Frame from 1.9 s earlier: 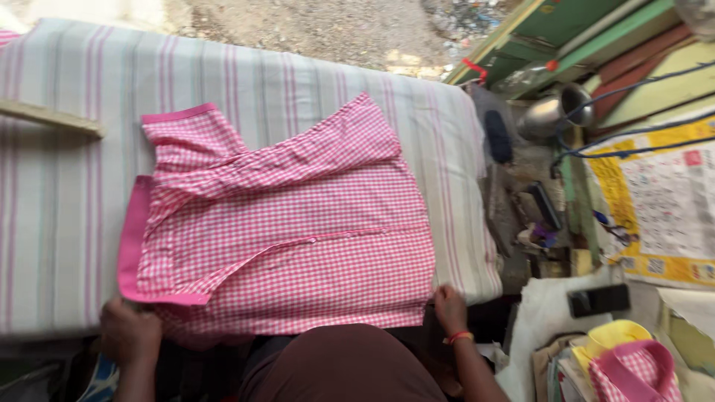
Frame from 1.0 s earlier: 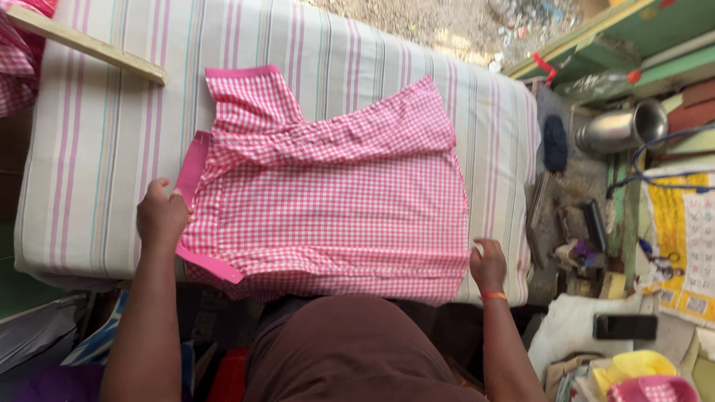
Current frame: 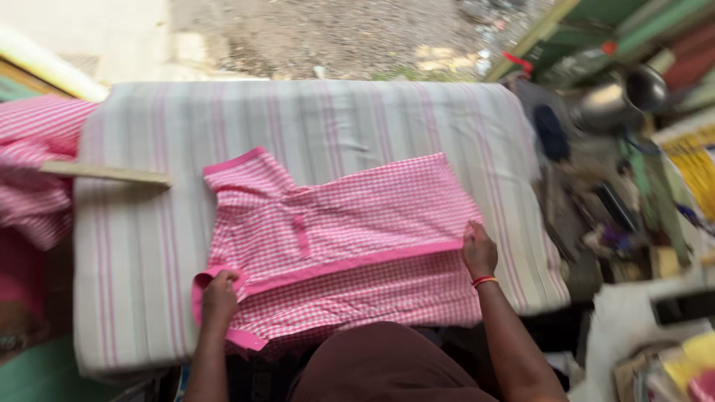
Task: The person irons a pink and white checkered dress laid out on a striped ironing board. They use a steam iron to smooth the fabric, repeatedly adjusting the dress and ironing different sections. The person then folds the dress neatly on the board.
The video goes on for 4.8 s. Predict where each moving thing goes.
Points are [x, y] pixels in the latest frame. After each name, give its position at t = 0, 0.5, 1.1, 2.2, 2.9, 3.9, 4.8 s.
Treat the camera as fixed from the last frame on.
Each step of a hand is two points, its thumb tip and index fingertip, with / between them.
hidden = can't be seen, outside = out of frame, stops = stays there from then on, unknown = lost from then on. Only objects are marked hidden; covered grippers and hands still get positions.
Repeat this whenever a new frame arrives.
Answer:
pink and white checkered dress with pink trim: [341, 246] [351, 246] [360, 247] [350, 240] [348, 247] stops
left hand: [229, 278]/[235, 273] [244, 294]/[243, 292] [302, 182]/[309, 182] [289, 268]/[292, 263] [316, 181]/[322, 176] [293, 176]/[292, 176] [304, 276]/[289, 268]
right hand: [468, 231]/[469, 219] [478, 256]/[489, 236] [448, 169]/[447, 160] [461, 256]/[477, 257] [348, 233]/[342, 229] [326, 218]/[328, 201] [299, 217]/[298, 190]

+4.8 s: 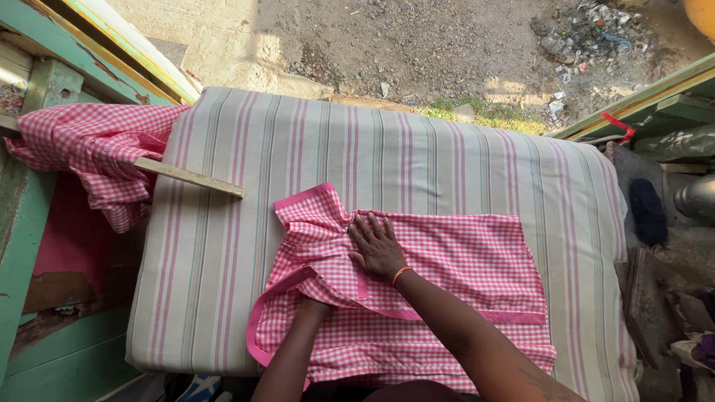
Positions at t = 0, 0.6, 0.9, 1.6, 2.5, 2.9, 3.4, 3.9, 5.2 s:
pink and white checkered dress with pink trim: [397, 296] [390, 293] [387, 288] [370, 280] [371, 273] [376, 281] [368, 285] [371, 288] [363, 264]
left hand: [343, 312]/[328, 299] [310, 325]/[285, 288] [336, 286]/[332, 274] [381, 280]/[378, 225] [327, 313]/[333, 303] [350, 325]/[339, 311] [359, 221]/[366, 210] [351, 213]/[339, 206] [386, 298]/[382, 261]
right hand: [349, 253]/[351, 224] [348, 251]/[349, 223] [349, 310]/[337, 281] [510, 213]/[508, 211] [519, 302]/[524, 308] [527, 294]/[537, 298] [501, 217]/[500, 213] [509, 210]/[507, 207] [368, 281]/[381, 251]

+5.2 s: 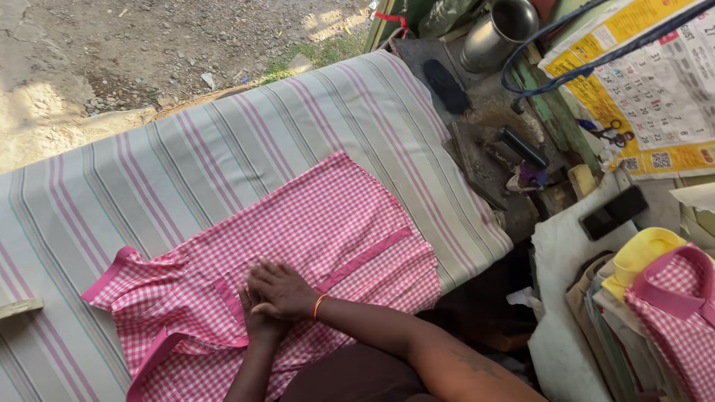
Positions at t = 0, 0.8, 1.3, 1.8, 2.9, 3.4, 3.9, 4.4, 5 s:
pink and white checkered dress with pink trim: [279, 277] [272, 286] [309, 248] [309, 248] [309, 248] [309, 248] [309, 248] [324, 278] [322, 277]
heavy metal iron with black handle and cord: [513, 157] [513, 157] [513, 157] [513, 157] [495, 166] [372, 252] [315, 242] [289, 240] [263, 243]
left hand: [295, 300]/[271, 271] [300, 297]/[277, 270] [359, 271]/[337, 258] unknown
right hand: [259, 301]/[254, 267] [363, 224]/[373, 191] [608, 106]/[599, 106] outside [482, 151]/[489, 150] [355, 251]/[366, 235] [295, 238]/[310, 221] [276, 262]/[285, 236] [259, 273]/[262, 243]

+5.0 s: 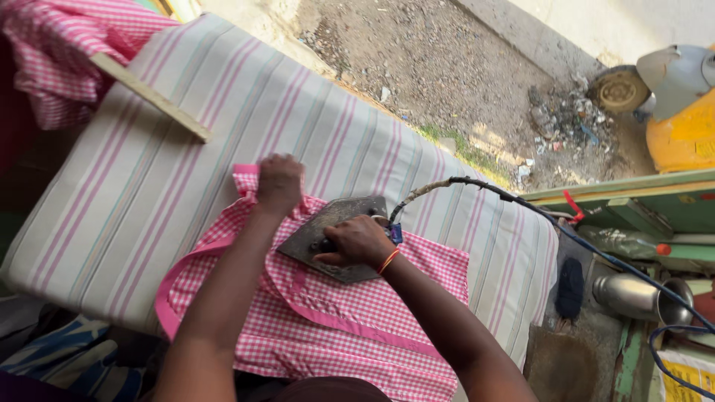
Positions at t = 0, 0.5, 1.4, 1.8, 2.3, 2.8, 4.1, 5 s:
heavy metal iron with black handle and cord: [337, 240] [317, 239] [336, 254] [325, 292] [310, 299] [300, 295] [276, 257] [268, 275]
left hand: [287, 179]/[287, 180] [234, 215]/[228, 219] [319, 363]/[308, 318] [306, 352]/[296, 319] [253, 285]/[246, 262] [225, 266]/[226, 252] [232, 191]/[221, 192] [232, 279]/[216, 252]
right hand: [317, 259]/[340, 241] [318, 254]/[339, 234] [308, 246]/[336, 229] [317, 279]/[330, 243] [320, 269]/[345, 246] [321, 282]/[336, 248] [278, 255]/[295, 239] [261, 264]/[282, 242]

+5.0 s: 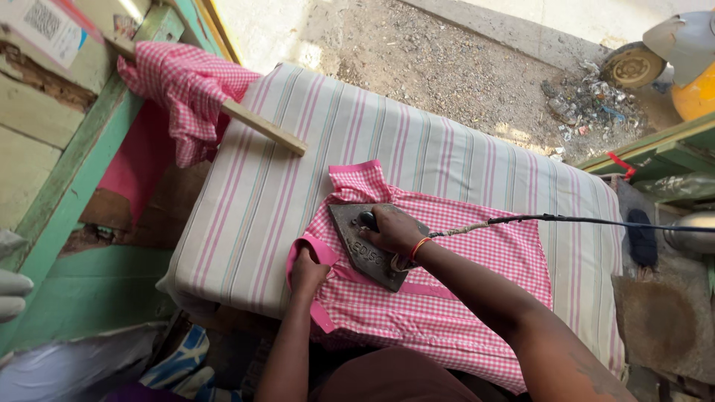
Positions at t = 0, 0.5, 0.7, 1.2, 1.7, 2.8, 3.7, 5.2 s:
pink and white checkered dress with pink trim: [419, 274] [416, 277] [414, 273] [422, 266] [422, 266] [420, 268] [412, 256] [410, 269]
heavy metal iron with black handle and cord: [374, 240] [359, 236] [360, 234] [356, 231] [399, 272] [384, 269] [359, 255] [402, 272]
left hand: [326, 267]/[308, 249] [330, 272]/[314, 247] [331, 282]/[319, 248] [361, 306]/[365, 296] [327, 275]/[326, 270] [319, 268]/[322, 265] [287, 208]/[278, 223] [388, 271]/[386, 264]
right hand: [363, 236]/[374, 219] [356, 232]/[360, 212] [358, 233]/[359, 214] [348, 233]/[351, 212] [394, 277]/[400, 262] [375, 264]/[386, 254] [360, 243]/[373, 226] [527, 322]/[537, 333]

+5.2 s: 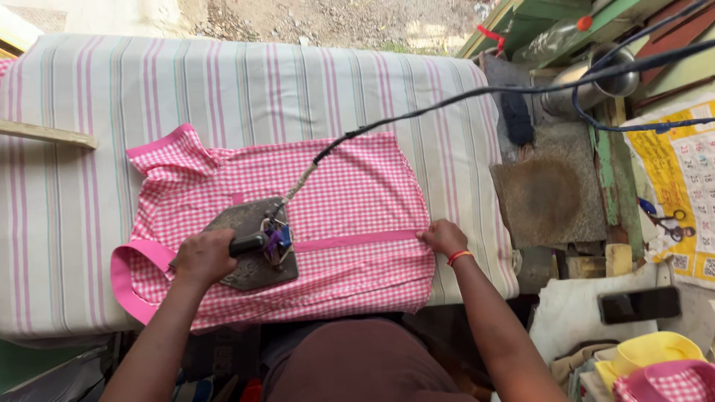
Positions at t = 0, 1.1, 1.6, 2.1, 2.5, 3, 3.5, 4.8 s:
pink and white checkered dress with pink trim: [290, 226] [267, 231] [267, 231] [267, 231] [267, 231] [267, 231] [275, 238] [270, 214]
heavy metal iron with black handle and cord: [250, 243] [359, 221] [306, 247] [289, 238] [287, 202] [287, 160] [306, 199] [410, 214]
left hand: [231, 251]/[227, 244] [212, 258]/[218, 254] [259, 229]/[247, 206] [268, 144]/[247, 105] [187, 216]/[176, 200] [322, 280]/[313, 247] [332, 309]/[326, 306] [370, 150]/[379, 135]
right hand: [418, 233]/[431, 240] [356, 247]/[371, 223] [290, 258]/[311, 239] [272, 247]/[300, 239] [282, 176]/[302, 186] [280, 135]/[296, 99] [282, 189]/[266, 159] [407, 231]/[414, 217]

